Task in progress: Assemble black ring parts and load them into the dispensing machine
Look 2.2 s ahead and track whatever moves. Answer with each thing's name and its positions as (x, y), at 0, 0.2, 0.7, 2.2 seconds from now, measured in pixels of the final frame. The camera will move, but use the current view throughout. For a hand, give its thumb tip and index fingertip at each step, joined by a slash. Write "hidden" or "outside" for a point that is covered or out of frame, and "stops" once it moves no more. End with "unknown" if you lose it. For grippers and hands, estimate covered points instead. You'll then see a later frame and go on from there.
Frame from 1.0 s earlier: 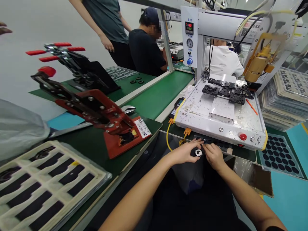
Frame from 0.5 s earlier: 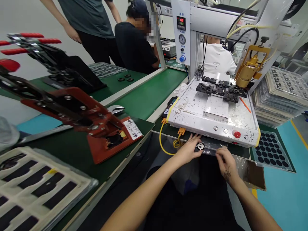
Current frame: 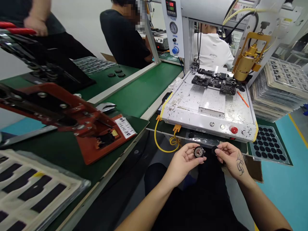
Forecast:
black ring part with silver center: (199, 152) (199, 154) (201, 159) (202, 163)
black round cap: (215, 151) (213, 153) (214, 158) (203, 161)
left hand: (205, 160)/(199, 148) (202, 157)/(200, 147) (199, 158)/(202, 150) (203, 163)/(206, 153)
right hand: (215, 149)/(217, 149) (214, 149)/(216, 152) (215, 154)/(218, 162) (206, 158)/(210, 164)

